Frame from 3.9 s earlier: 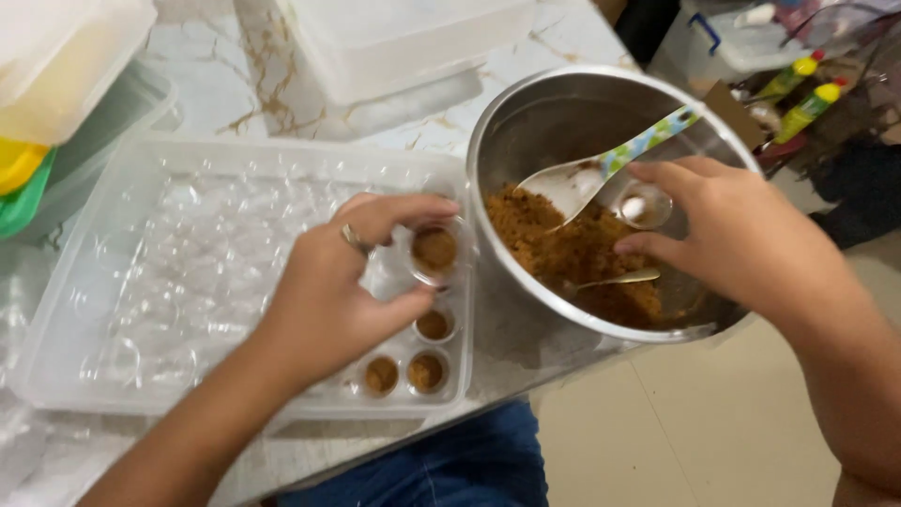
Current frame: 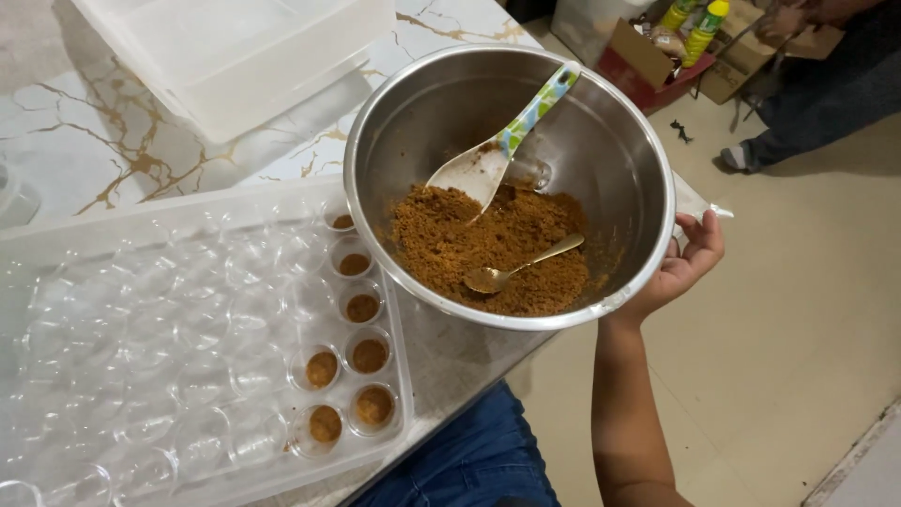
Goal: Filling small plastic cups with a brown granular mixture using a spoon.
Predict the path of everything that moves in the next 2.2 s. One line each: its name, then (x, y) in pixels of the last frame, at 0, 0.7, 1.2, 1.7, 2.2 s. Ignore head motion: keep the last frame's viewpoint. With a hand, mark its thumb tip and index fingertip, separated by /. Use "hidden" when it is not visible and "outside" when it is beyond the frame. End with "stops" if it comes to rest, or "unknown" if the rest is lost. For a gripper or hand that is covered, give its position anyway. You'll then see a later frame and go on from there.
stainless steel mixing bowl: (508, 186) (508, 186) (563, 253) (555, 242) (549, 246)
small gold spoon: (518, 268) (518, 268) (518, 268) (530, 300) hidden
right hand: (648, 220)/(709, 210) (719, 244)/(687, 222) (670, 247)/(666, 214) (609, 303)/(598, 296) (624, 244)/(577, 232)

